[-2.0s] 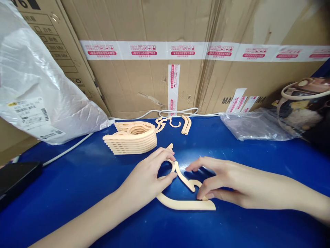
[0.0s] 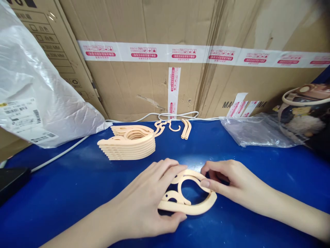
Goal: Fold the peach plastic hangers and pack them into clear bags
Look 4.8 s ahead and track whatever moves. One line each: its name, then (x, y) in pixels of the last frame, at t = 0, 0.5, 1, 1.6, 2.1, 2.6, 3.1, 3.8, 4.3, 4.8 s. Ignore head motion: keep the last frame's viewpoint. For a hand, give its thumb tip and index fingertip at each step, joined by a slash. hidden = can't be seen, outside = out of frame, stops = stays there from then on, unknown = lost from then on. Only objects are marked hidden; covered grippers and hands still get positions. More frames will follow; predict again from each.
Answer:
peach folding hanger: (185, 192) (184, 188) (184, 187) (183, 189) (169, 154) (126, 128) (128, 132) stops
left hand: (177, 212)/(189, 171) (187, 223)/(187, 163) (182, 208)/(187, 161) (176, 201)/(185, 160) (170, 175)/(172, 133) (128, 136)/(128, 114) (131, 139)/(133, 121) (118, 119)/(118, 101) (115, 125)/(118, 122) (116, 125)/(117, 123)
right hand: (200, 183)/(205, 184) (199, 181)/(206, 188) (199, 184)/(204, 189) (197, 183)/(207, 190) (207, 167)/(196, 162) (200, 194)/(187, 167) (202, 199)/(185, 168) stops

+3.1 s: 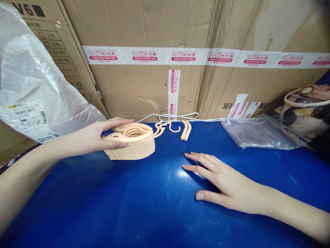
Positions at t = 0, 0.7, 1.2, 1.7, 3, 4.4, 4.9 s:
peach hanger end clips: (160, 128) (160, 128) (160, 128) (160, 128) (160, 128) (164, 124) (181, 155)
left hand: (131, 140)/(134, 122) (119, 121)/(120, 103) (116, 127)/(119, 124) (117, 126)/(119, 124) (174, 190)/(179, 166) (173, 188)/(181, 170) (174, 187)/(176, 162)
right hand: (199, 200)/(183, 168) (198, 199)/(183, 168) (197, 199)/(183, 169) (198, 200)/(183, 169) (187, 151)/(179, 148) (175, 126)/(174, 124) (184, 161)/(180, 157)

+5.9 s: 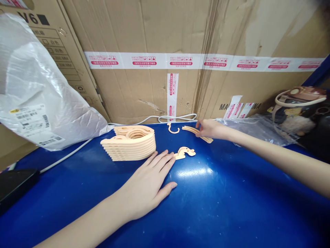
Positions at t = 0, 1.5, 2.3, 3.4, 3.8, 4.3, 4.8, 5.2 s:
peach curved hanger arm: (196, 134) (185, 172) (191, 178) (201, 182) (154, 180) (159, 167) (162, 170) (171, 169)
peach curved hanger arm: (199, 132) (185, 166) (192, 172) stops
peach hanger hook: (173, 130) (173, 129) (192, 141) (189, 147) stops
left hand: (177, 185)/(178, 160) (170, 176)/(168, 174) (173, 181)/(169, 179) (176, 173)/(174, 174) (163, 152)/(166, 166) (171, 170)/(171, 174) (168, 171)/(168, 174) (173, 173)/(174, 174)
right hand: (194, 135)/(196, 130) (172, 125)/(171, 127) (187, 152)/(190, 155) (187, 159)/(185, 160) (187, 160)/(186, 160) (186, 158)/(186, 162) (188, 160)/(186, 156) (188, 158)/(186, 150)

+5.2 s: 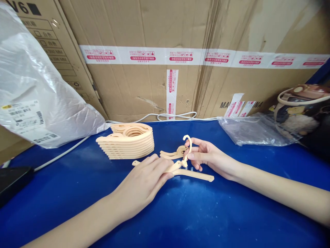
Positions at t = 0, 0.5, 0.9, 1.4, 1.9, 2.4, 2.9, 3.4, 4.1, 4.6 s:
peach curved hanger arm: (168, 169) (160, 168) (160, 168) (160, 168) (159, 168) (159, 168) (167, 175) (157, 182) (151, 201) (155, 204)
peach curved hanger arm: (190, 174) (190, 174) (190, 174) (190, 174) (190, 174) (190, 174) (189, 175) (191, 166) (187, 174) (187, 177)
peach hanger hook: (188, 146) (188, 147) (188, 148) (189, 148) (189, 148) (190, 149) (172, 145) (167, 145) (171, 153) (171, 151)
left hand: (170, 173)/(172, 174) (172, 175)/(176, 170) (172, 175)/(175, 170) (170, 176)/(175, 172) (168, 175)/(178, 166) (172, 176)/(177, 168) (177, 170)/(175, 167) (176, 165)/(174, 173) (177, 167)/(183, 168) (179, 172)/(182, 169)
right hand: (186, 157)/(185, 149) (186, 159)/(186, 151) (186, 159)/(187, 153) (185, 161)/(186, 151) (186, 159)/(179, 139) (186, 162)/(180, 140) (184, 180)/(183, 172) (190, 174)/(189, 174) (186, 180)/(182, 173) (189, 181)/(184, 175)

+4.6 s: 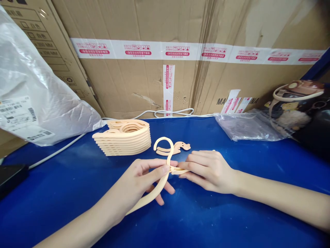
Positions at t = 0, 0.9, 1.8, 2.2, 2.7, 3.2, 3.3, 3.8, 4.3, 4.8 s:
peach hanger end clips: (175, 148) (175, 148) (175, 148) (175, 148) (175, 148) (181, 148) (178, 150) (170, 154) (165, 164) (166, 159)
peach curved hanger arm: (150, 197) (149, 190) (137, 180) (137, 179) (181, 174) (188, 160) (187, 161) (182, 161) (183, 170) (186, 170)
peach curved hanger arm: (181, 171) (179, 170) (184, 164) (184, 151) (190, 132) (188, 135) (186, 138) (188, 139) (190, 141) (193, 141)
peach hanger hook: (166, 147) (166, 146) (171, 151) (172, 149) (186, 136) (188, 141) (187, 143) (186, 143) (187, 147) (190, 149)
left hand: (174, 166)/(177, 163) (176, 164)/(177, 170) (171, 175)/(166, 180) (172, 175)/(168, 177) (178, 180)/(176, 177) (189, 179)/(187, 149) (184, 182)/(182, 151) (151, 164)/(173, 155) (171, 169)/(167, 160) (166, 167)/(165, 171)
right hand: (184, 175)/(179, 169) (181, 175)/(178, 169) (178, 173)/(183, 164) (182, 167)/(174, 159) (191, 141)/(191, 144) (200, 142)/(192, 143) (199, 142)/(192, 143) (184, 163)/(185, 163) (187, 171)/(184, 172) (186, 175)/(180, 167)

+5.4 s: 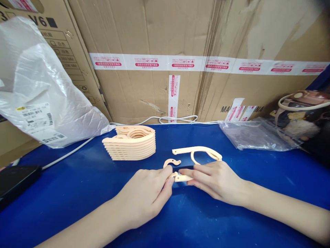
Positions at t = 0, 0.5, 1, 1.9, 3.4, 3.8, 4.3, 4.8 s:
peach hanger end clips: (170, 167) (169, 168) (168, 168) (168, 169) (166, 159) (174, 164) (176, 168) (180, 170)
peach curved hanger arm: (190, 178) (190, 179) (189, 181) (189, 182) (195, 184) (192, 181) (191, 185) (190, 186)
peach curved hanger arm: (198, 149) (196, 152) (195, 155) (195, 155) (190, 148) (191, 145) stops
peach hanger hook: (194, 156) (193, 160) (192, 162) (192, 162) (188, 155) (189, 152) (188, 149) (188, 148)
left hand: (173, 179)/(172, 184) (175, 182)/(170, 177) (178, 182)/(167, 185) (178, 183)/(166, 189) (171, 192)/(179, 194) (163, 178)/(181, 180) (177, 194)/(183, 185) (173, 195)/(187, 190)
right hand: (191, 182)/(180, 173) (191, 184)/(182, 177) (191, 185)/(181, 181) (191, 186)/(180, 180) (197, 156)/(191, 157) (199, 155)/(193, 156) (198, 156)/(193, 156) (197, 155)/(196, 159)

